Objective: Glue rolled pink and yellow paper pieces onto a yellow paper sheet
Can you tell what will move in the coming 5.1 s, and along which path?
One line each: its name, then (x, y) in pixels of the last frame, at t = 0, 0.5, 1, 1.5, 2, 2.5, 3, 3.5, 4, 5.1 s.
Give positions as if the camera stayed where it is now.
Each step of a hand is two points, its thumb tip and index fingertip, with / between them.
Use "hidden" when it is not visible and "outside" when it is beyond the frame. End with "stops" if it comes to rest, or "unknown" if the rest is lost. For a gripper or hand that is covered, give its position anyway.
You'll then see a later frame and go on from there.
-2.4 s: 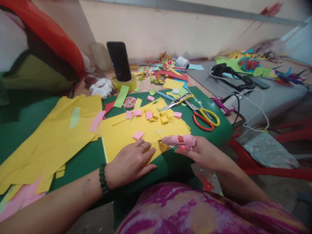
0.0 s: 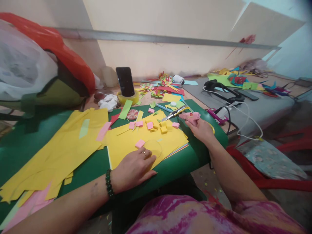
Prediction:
rolled pink paper piece: (176, 125) (176, 125) (175, 126) (182, 131) (161, 151) stops
right hand: (186, 122)/(191, 122) (190, 125)/(194, 129) (177, 127)/(178, 128) (184, 135)/(184, 135) (164, 153)/(161, 153) (162, 153)/(159, 155) (161, 154)/(159, 155) (164, 152)/(160, 152) (163, 155)/(160, 156) (164, 149)/(161, 151)

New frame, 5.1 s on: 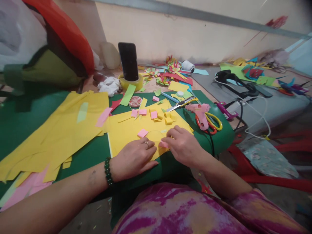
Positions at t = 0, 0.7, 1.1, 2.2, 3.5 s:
pink hot glue gun: (200, 112) (200, 112) (200, 112) (200, 112) (208, 110)
rolled pink paper piece: (163, 144) (163, 143) (163, 143) (130, 87) (156, 146)
yellow paper circle: (155, 139) (155, 139) (155, 138) (116, 92) (152, 137)
left hand: (156, 162)/(153, 154) (157, 160)/(152, 155) (155, 152)/(152, 153) (105, 102)/(107, 102) (144, 151)/(144, 152)
right hand: (167, 140)/(164, 142) (186, 134)/(179, 136) (176, 138)/(166, 137) (178, 135)/(175, 137) (199, 115)/(200, 118)

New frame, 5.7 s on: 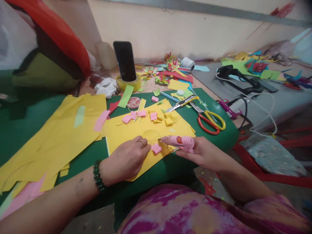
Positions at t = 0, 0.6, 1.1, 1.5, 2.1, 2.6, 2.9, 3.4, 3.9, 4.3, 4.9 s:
pink hot glue gun: hidden (185, 142) (177, 136) (189, 124) (203, 109) (203, 115) stops
rolled pink paper piece: (154, 116) (154, 116) (154, 116) (154, 116) (154, 116) (154, 116) (154, 116) (154, 116) (155, 123) (146, 142) (163, 130)
left hand: (142, 154)/(146, 156) (142, 154)/(145, 157) (141, 154)/(144, 157) (141, 154)/(144, 157) (139, 152)/(144, 157) (140, 152)/(144, 157) (141, 152)/(144, 156) (141, 153)/(144, 156) (149, 143)/(146, 139) (148, 138)/(143, 143) (147, 145)/(145, 144)

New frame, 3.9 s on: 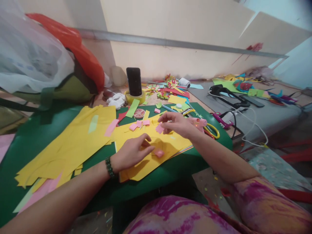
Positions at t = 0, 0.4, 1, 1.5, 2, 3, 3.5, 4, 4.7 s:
rolled pink paper piece: (159, 129) (151, 144) (166, 134) (185, 134) (174, 129) (156, 119) stops
rolled yellow paper piece: (171, 130) (171, 130) (171, 130) (171, 130) (167, 143) (169, 122) (242, 127) (168, 144) (163, 148)
left hand: (153, 146)/(150, 144) (153, 141)/(148, 147) (152, 148)/(149, 148) (153, 152)/(152, 153) (153, 152)/(152, 156) (165, 133)/(165, 122) (143, 104)/(144, 107) (151, 148)/(153, 151) (155, 152)/(153, 156)
right hand: (160, 125)/(159, 123) (151, 143)/(152, 141) (167, 137)/(167, 133) (178, 133)/(180, 133) (169, 144)/(168, 144) (170, 126)/(168, 125) (241, 131)/(243, 127) (170, 146)/(167, 145) (165, 150)/(161, 150)

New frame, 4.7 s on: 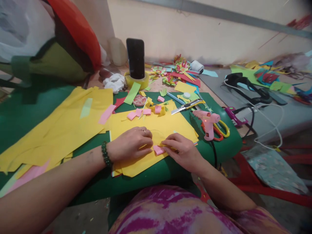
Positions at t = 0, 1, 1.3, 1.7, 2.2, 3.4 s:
left hand: (153, 147)/(150, 151) (146, 148)/(149, 152) stops
right hand: (164, 145)/(160, 145) (170, 146)/(162, 147) (169, 145)/(160, 147) (169, 143)/(159, 147) (174, 137)/(165, 142) (179, 140)/(166, 142)

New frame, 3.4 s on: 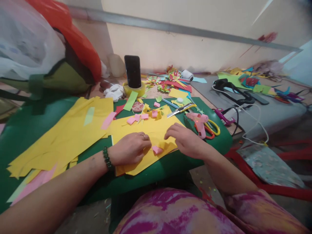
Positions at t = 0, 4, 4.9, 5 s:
left hand: (144, 149)/(148, 152) (149, 146)/(150, 149) stops
right hand: (175, 139)/(163, 142) (185, 126)/(181, 126) (184, 124)/(185, 128) (170, 117)/(168, 120)

